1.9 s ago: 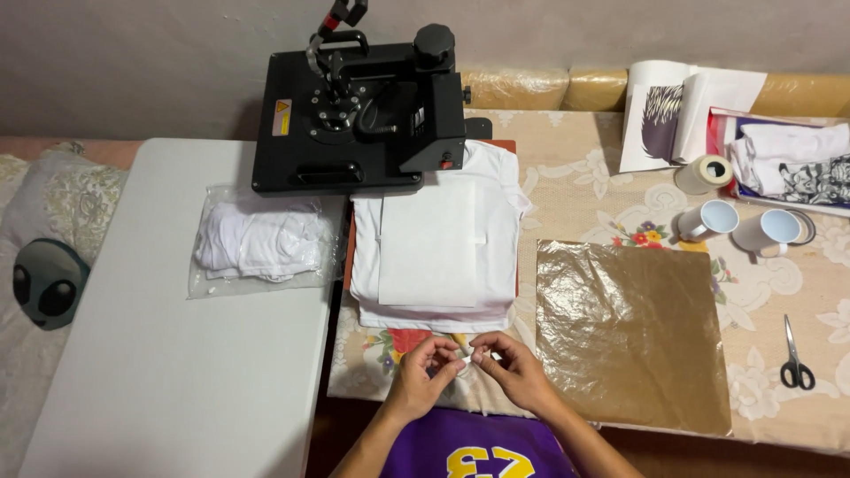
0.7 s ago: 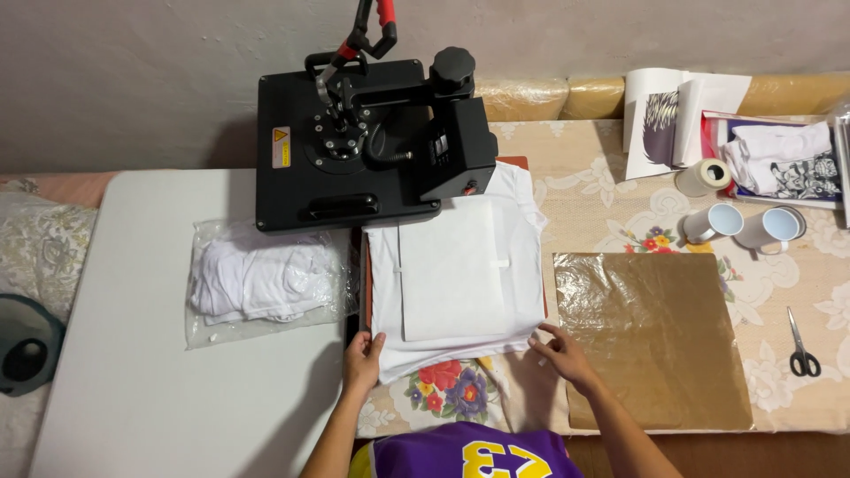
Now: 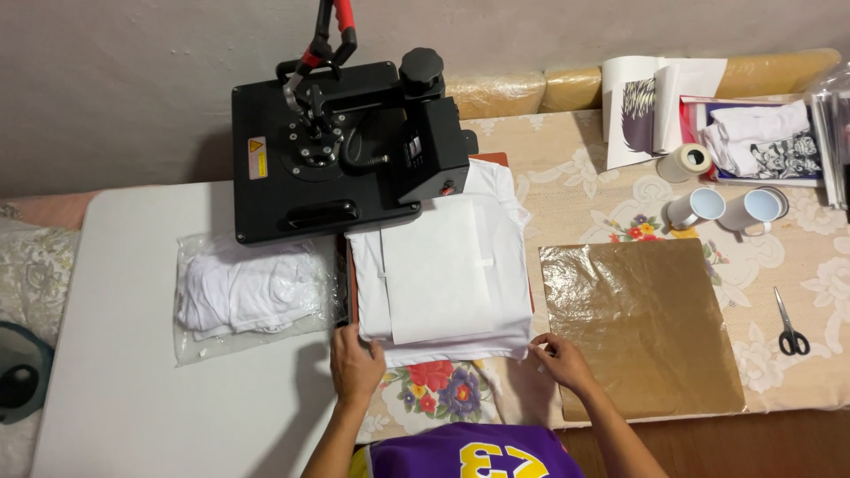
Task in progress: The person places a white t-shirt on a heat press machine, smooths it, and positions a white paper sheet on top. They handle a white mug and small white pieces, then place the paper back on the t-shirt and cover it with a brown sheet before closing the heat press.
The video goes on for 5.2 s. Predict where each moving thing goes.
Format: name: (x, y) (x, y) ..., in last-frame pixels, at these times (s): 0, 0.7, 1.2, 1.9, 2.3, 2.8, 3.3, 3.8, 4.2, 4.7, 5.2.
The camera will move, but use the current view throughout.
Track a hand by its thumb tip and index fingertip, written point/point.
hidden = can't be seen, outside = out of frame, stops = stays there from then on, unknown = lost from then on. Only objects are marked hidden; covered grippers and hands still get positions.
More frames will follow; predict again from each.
small white piece of tape: hidden hidden hidden hidden hidden hidden (473, 287) (458, 246) (453, 232) hidden hidden
left hand: (375, 339)/(361, 327) (449, 279)/(426, 240) (472, 274)/(457, 231) (466, 272)/(451, 237) (416, 293)/(388, 260) (428, 296)/(403, 272) (473, 291)/(469, 277) (457, 256)/(447, 245) (452, 249)/(437, 236) (453, 253)/(448, 248) (452, 253)/(450, 249)
right hand: (530, 346)/(531, 350) (543, 376)/(543, 376) (514, 356)/(514, 357) (464, 307)/(484, 269) (461, 308)/(484, 268) (484, 308)/(486, 275) (478, 294)/(474, 268) (466, 253)/(468, 230) (458, 231)/(461, 214) (468, 212)/(470, 190) (475, 203)/(479, 187)

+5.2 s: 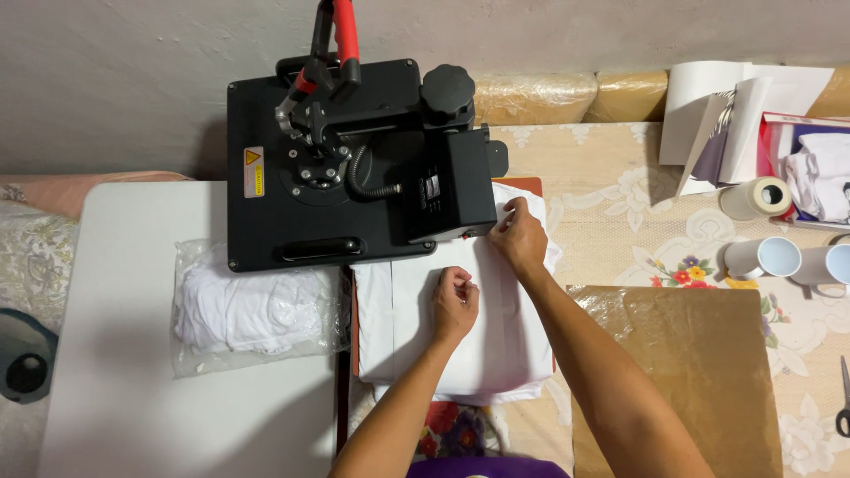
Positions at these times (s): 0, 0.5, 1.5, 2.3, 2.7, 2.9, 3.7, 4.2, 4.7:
small white piece of tape: hidden hidden (494, 438) (503, 470) (515, 473) (523, 476) (631, 452) outside outside
left hand: (468, 285)/(466, 280) (468, 283)/(467, 277) (491, 443)/(496, 443) (500, 463)/(503, 462) (511, 470)/(515, 467) (520, 474)/(523, 472) (544, 425)/(541, 429) (765, 285)/(763, 287) (802, 244)/(797, 239)
right hand: (499, 231)/(505, 213) (483, 279)/(503, 257) (513, 444)/(507, 445) outside outside outside (647, 452)/(639, 445) outside outside

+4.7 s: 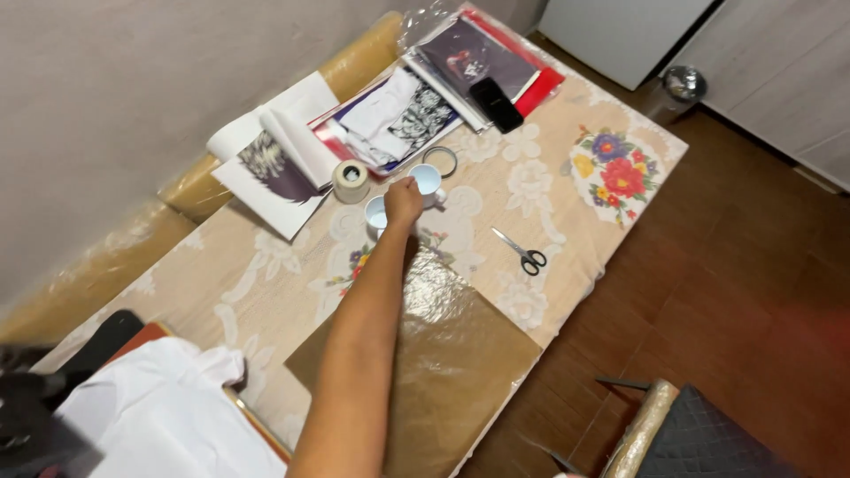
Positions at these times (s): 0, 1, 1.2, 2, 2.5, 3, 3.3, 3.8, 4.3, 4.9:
white t-shirt: (166, 432) (166, 432) (166, 432) (209, 456) (212, 454) (211, 458) outside stops
left hand: (414, 184)/(416, 181) outside outside outside outside outside outside outside outside outside
right hand: (544, 437)/(539, 434) outside outside outside outside outside outside outside outside (322, 457)/(328, 441)

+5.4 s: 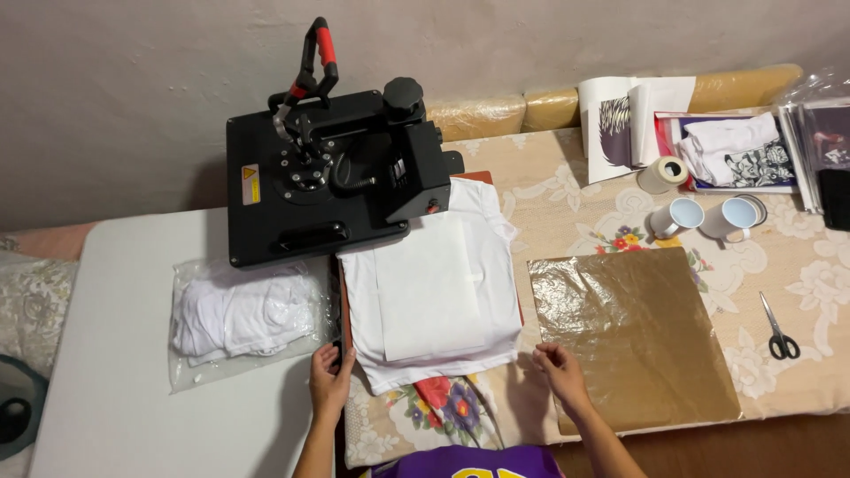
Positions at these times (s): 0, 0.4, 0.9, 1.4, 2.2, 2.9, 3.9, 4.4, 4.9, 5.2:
white t-shirt: (429, 283) (429, 283) (427, 286) (429, 277) (426, 262) (425, 256) (429, 280) (436, 262) stops
glossy brown sheet: (630, 339) (630, 339) (630, 339) (630, 339) (630, 339) (630, 339) (630, 339) (630, 339) (625, 337) (611, 337)
left hand: (351, 350)/(332, 344) (331, 281)/(330, 283) (338, 258)/(327, 250) (343, 246)/(332, 239) (322, 255)/(310, 252) (332, 241)/(320, 244) (372, 355)/(343, 342) (372, 369)/(342, 352) (464, 395)/(449, 367) (540, 388)/(529, 375)
right hand: (536, 352)/(534, 349) (511, 254)/(518, 249) (483, 218)/(484, 194) (485, 209)/(485, 208) (486, 188)/(488, 185) (489, 192)/(496, 184) (524, 341)/(530, 352) (558, 366)/(557, 365) (688, 379)/(722, 385) (691, 379)/(720, 386)

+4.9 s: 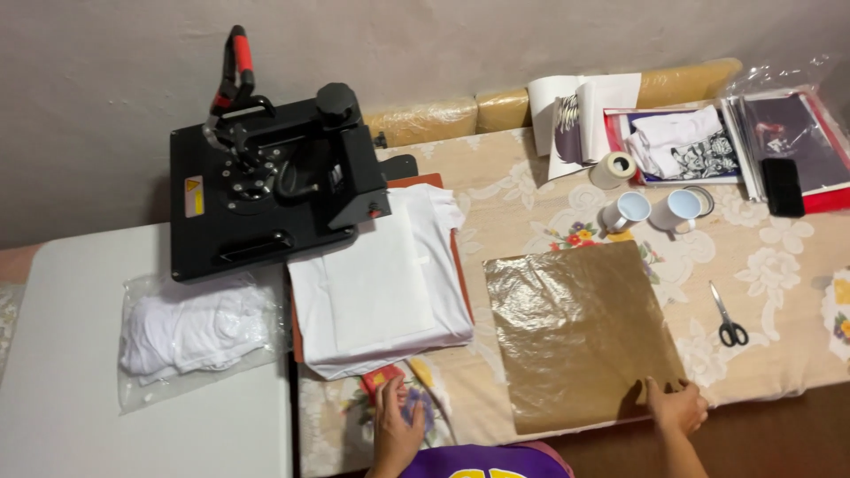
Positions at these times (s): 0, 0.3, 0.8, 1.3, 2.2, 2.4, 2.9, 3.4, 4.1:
glossy brown sheet: (586, 335) (574, 335) (630, 357) (422, 353) (384, 342) (377, 329) (378, 284) (379, 270) (376, 269)
left hand: (418, 402)/(402, 374) (499, 390)/(489, 378) (545, 363)/(539, 369) (578, 440)/(572, 418) (313, 378)/(313, 368) (307, 362)/(307, 348) (311, 329)/(307, 321) (308, 295)/(298, 294) (260, 291)/(243, 282)
right hand: (646, 374)/(680, 379) (651, 373)/(680, 379) (660, 355)/(644, 340) outside (465, 355)/(471, 341) (467, 334)/(464, 321) (465, 290)/(463, 278) (462, 277)/(469, 272) (551, 269)/(558, 235)

